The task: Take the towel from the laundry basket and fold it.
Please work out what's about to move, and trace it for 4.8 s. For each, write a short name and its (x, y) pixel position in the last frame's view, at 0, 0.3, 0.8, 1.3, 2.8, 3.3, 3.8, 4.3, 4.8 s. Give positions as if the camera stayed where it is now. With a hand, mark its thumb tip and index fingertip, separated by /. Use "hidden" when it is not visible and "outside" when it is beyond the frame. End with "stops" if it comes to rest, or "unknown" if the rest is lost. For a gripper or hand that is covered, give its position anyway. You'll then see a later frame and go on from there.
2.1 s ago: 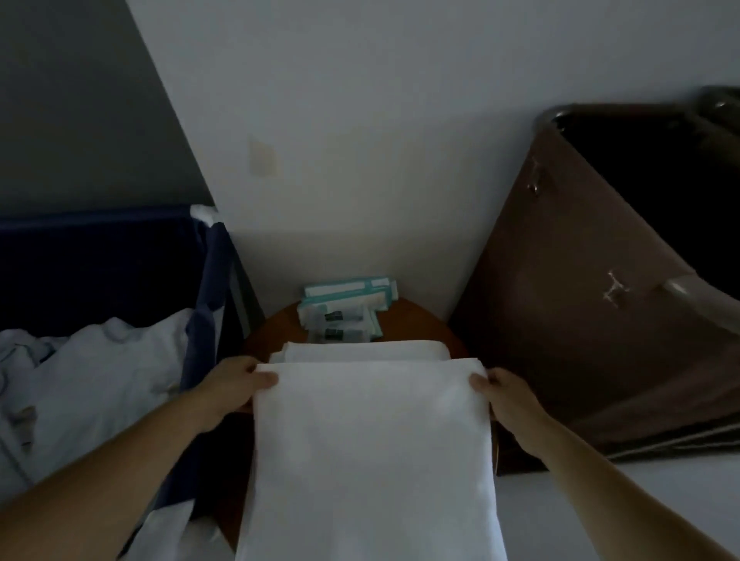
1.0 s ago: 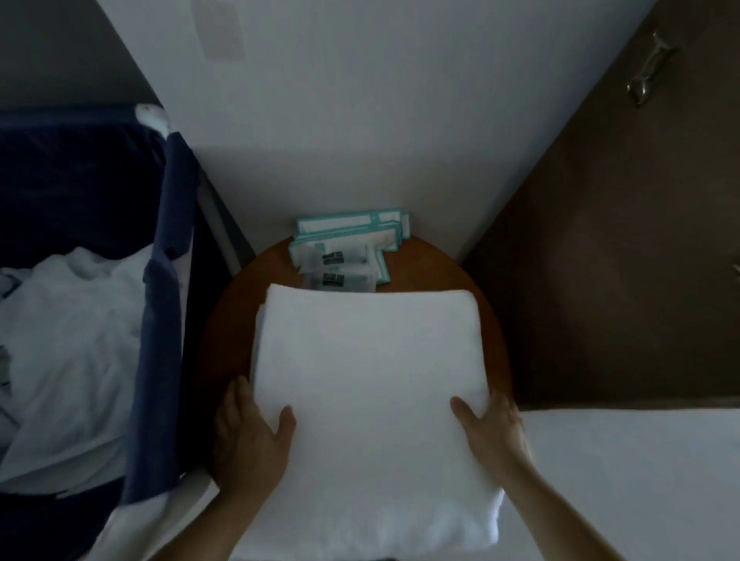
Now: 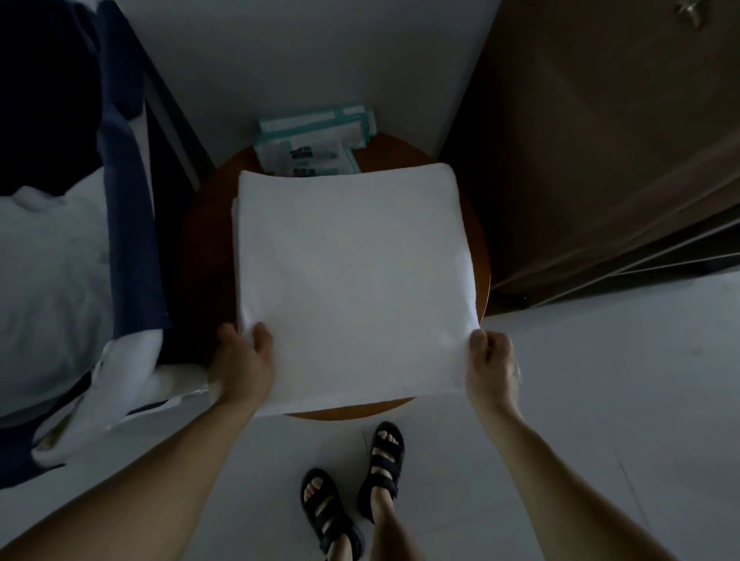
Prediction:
folded white towel: (356, 287) (357, 286) (355, 284) (354, 283) (408, 195) stops
large white towel: (55, 295) (55, 295) (55, 295) (55, 295) (55, 295) (55, 295) (55, 295) (28, 283) outside
left hand: (259, 325)/(238, 338) (272, 348)/(239, 366) (269, 319)/(254, 327) (252, 320)/(241, 339) (168, 190)/(119, 133) outside outside outside outside
right hand: (481, 330)/(473, 341) (455, 304)/(483, 320) (461, 295)/(462, 295) (462, 304)/(462, 303) (232, 204)/(249, 131) outside (42, 289)/(21, 229) (19, 266)/(30, 261) outside

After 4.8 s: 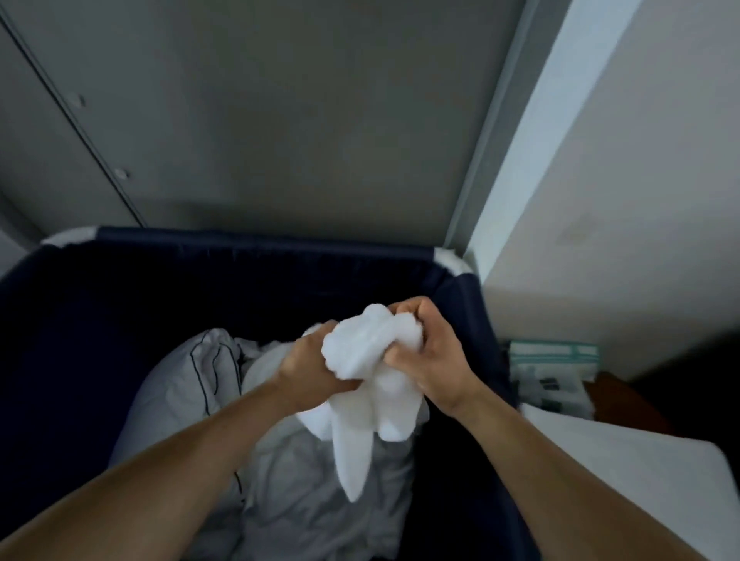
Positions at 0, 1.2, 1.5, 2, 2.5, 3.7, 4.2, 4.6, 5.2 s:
large white towel: (358, 405) hidden hidden hidden outside outside hidden hidden hidden

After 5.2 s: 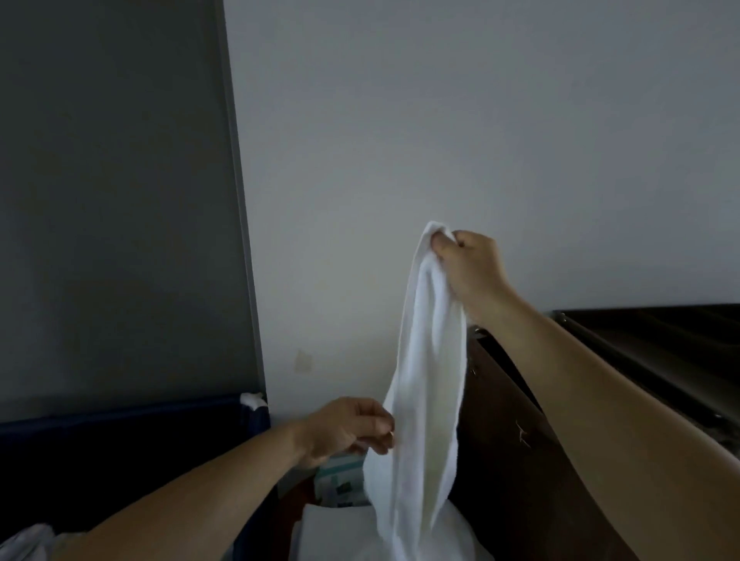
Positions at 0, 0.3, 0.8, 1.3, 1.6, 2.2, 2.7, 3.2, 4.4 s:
large white towel: (424, 405) (433, 404) (415, 434) (423, 432) (411, 464) (387, 469) (443, 414) (420, 416) (426, 420)
left hand: (396, 424)/(394, 429) (425, 421)/(422, 418) (416, 299)/(396, 314) (371, 367)/(374, 376) (424, 324)/(409, 342) (398, 354)/(393, 368) (377, 367)/(379, 385) (432, 236)/(433, 253) (382, 385)/(377, 386)
right hand: (433, 235)/(452, 263) (449, 224)/(458, 242) (423, 301)/(435, 319) (476, 258)/(485, 276) (427, 335)/(423, 342) (409, 344)/(410, 355) (510, 224)/(519, 233) (441, 264)/(453, 280) (451, 273)/(464, 295)

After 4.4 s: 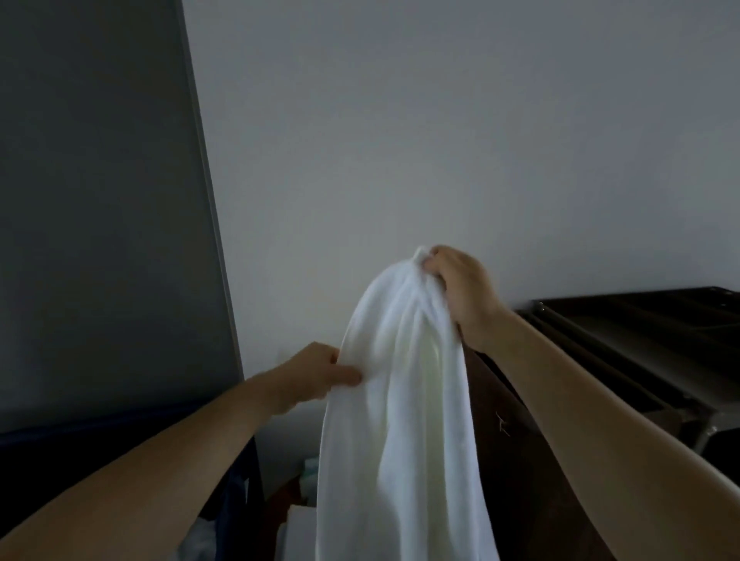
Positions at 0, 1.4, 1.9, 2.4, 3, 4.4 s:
large white towel: (401, 416) (402, 362) (358, 457) (392, 452) (396, 479) (393, 332)
left hand: (358, 382)/(354, 384) (276, 335)/(276, 333) (357, 332)/(361, 344) (347, 331)/(357, 350) (362, 334)/(379, 360) (341, 129)/(338, 157)
right hand: (422, 266)/(434, 289) (468, 177)/(471, 188) (389, 341)/(392, 358) (415, 316)/(419, 343) (373, 352)/(362, 335) (395, 237)/(414, 214)

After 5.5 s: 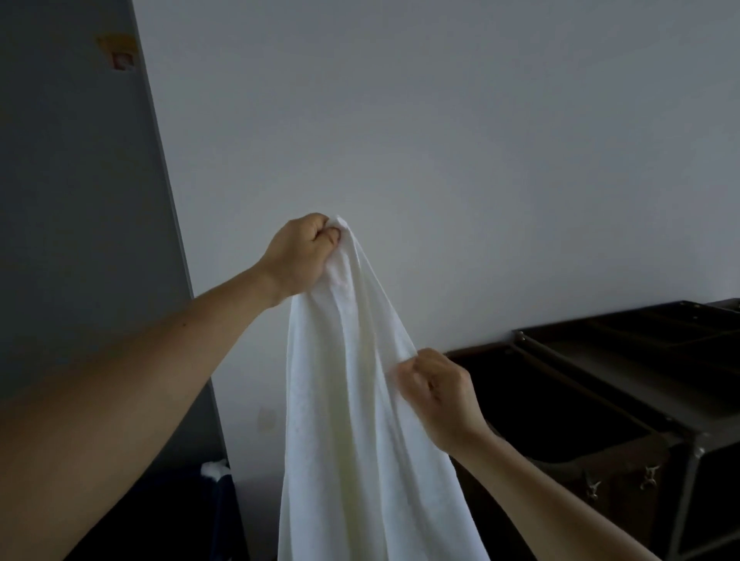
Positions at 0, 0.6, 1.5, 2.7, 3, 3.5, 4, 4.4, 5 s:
large white towel: (358, 422) (355, 440) (348, 429) (348, 444) (344, 449) (360, 461) (378, 495) (377, 512) (338, 491)
left hand: (331, 226)/(327, 248) (310, 230)/(307, 252) (308, 231)/(312, 249) (279, 242)/(275, 263) (275, 249)/(280, 263) (239, 302)/(237, 298) (333, 375)/(342, 375) (370, 390)/(361, 400) (280, 338)/(262, 358)
right hand: (395, 369)/(391, 386) (397, 407)/(406, 414) (413, 436)/(386, 435) (425, 422)/(440, 433) (423, 457)/(427, 459) (461, 407)/(461, 399) (393, 389)/(383, 380) (379, 392)/(378, 382) (467, 471)/(464, 458)

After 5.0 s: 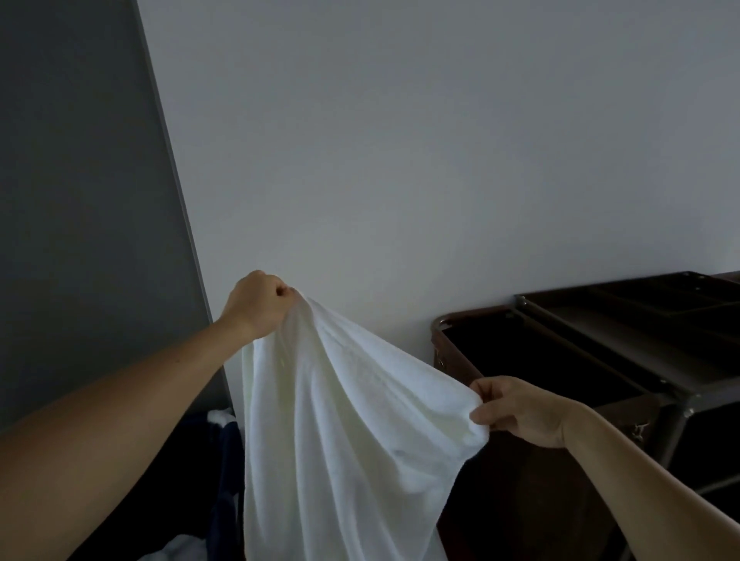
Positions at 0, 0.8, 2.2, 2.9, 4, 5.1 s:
large white towel: (341, 434) (346, 443) (364, 466) (373, 494) (314, 349) (325, 370)
left hand: (285, 290)/(267, 307) (274, 300)/(261, 319) (325, 336)/(338, 330) (407, 374)/(395, 369) (228, 191)/(235, 178) (173, 189)/(179, 202)
right hand: (467, 420)/(464, 408) (477, 415)/(465, 395) (448, 360)/(448, 358) (401, 337)/(391, 344) (437, 312)/(452, 330) (447, 156)/(447, 151)

